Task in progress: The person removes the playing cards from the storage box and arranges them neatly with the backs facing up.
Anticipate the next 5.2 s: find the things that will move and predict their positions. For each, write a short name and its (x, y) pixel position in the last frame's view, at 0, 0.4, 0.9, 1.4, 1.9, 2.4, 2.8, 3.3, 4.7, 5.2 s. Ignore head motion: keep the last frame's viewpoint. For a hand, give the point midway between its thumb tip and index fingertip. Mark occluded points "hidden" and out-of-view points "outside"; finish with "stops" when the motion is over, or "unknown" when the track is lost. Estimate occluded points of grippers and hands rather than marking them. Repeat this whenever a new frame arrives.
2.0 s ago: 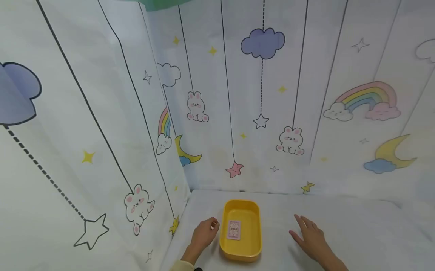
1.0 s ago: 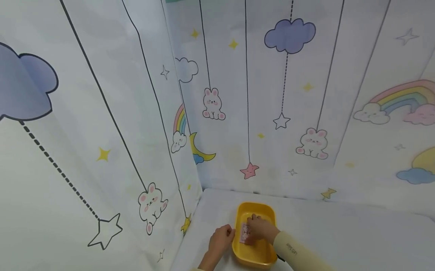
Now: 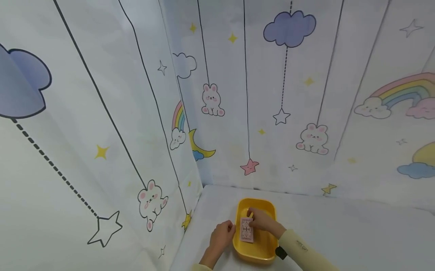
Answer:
pink-backed playing card: (247, 230) (256, 226) (296, 235) (298, 245) stops
pink-backed playing card: hidden (247, 229) (247, 229) (247, 229) (247, 229) (247, 229) (247, 229) (247, 227) (283, 226) (313, 246)
right hand: (250, 222) (262, 219) (300, 226) (303, 238) (301, 240) (285, 210) (251, 223) (250, 224) (289, 220) (318, 238)

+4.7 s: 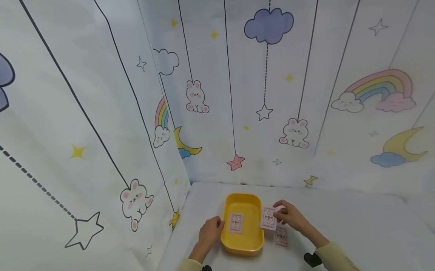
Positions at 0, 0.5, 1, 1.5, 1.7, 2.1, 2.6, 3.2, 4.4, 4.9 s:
pink-backed playing card: (269, 218) (298, 235) (298, 240) stops
pink-backed playing card: (236, 223) (236, 223) (236, 223) (236, 223) (236, 223) (236, 223) (236, 223) (236, 223) (234, 220) (252, 218)
right hand: (275, 212) (303, 227) (304, 233) (303, 234) (303, 233) (303, 234) (299, 223) (243, 211) (237, 214) (257, 211)

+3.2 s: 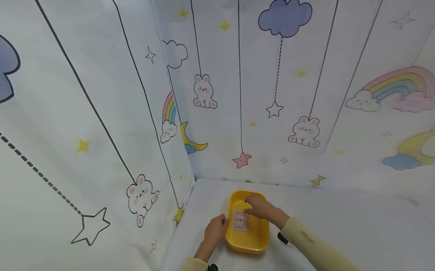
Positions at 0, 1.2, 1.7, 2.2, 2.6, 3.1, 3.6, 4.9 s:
pink-backed playing card: (240, 221) (239, 219) (258, 218) (289, 225) (312, 235) (324, 244) (325, 246) (322, 247)
right hand: (248, 210) (243, 213) (263, 210) (295, 217) (318, 226) (329, 234) (331, 239) (329, 235)

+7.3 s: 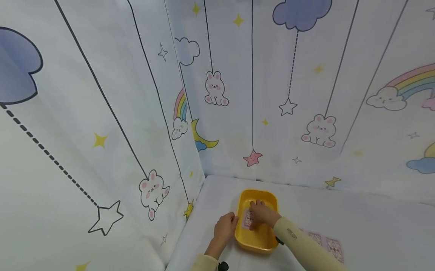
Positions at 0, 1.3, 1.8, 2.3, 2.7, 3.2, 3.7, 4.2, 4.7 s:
pink-backed playing card: (248, 219) (251, 216) (273, 218) (323, 228) (351, 242) (361, 257) (360, 256) (358, 256) (357, 256)
right hand: (252, 217) (255, 209) (278, 210) (329, 220) (356, 233) (363, 245) (361, 246) (360, 246) (358, 237)

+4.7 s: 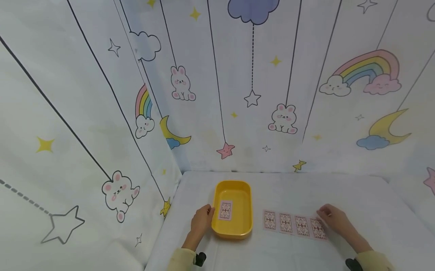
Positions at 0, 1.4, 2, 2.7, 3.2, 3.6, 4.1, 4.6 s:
pink-backed playing card: (226, 210) (226, 210) (223, 211) (225, 209) (226, 206) (229, 203) (270, 207) (326, 222)
right hand: (321, 213) (229, 209) (228, 211) (229, 204) (230, 200) (234, 196) (275, 198) (328, 210)

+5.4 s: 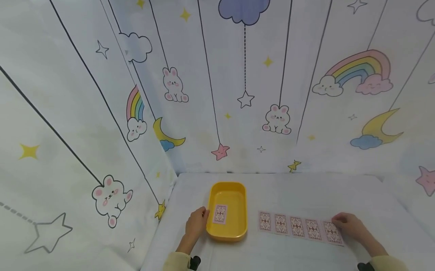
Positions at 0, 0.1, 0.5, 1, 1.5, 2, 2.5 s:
right hand: (334, 222) (334, 223) (333, 223) (329, 213) (249, 196) (220, 213) unknown

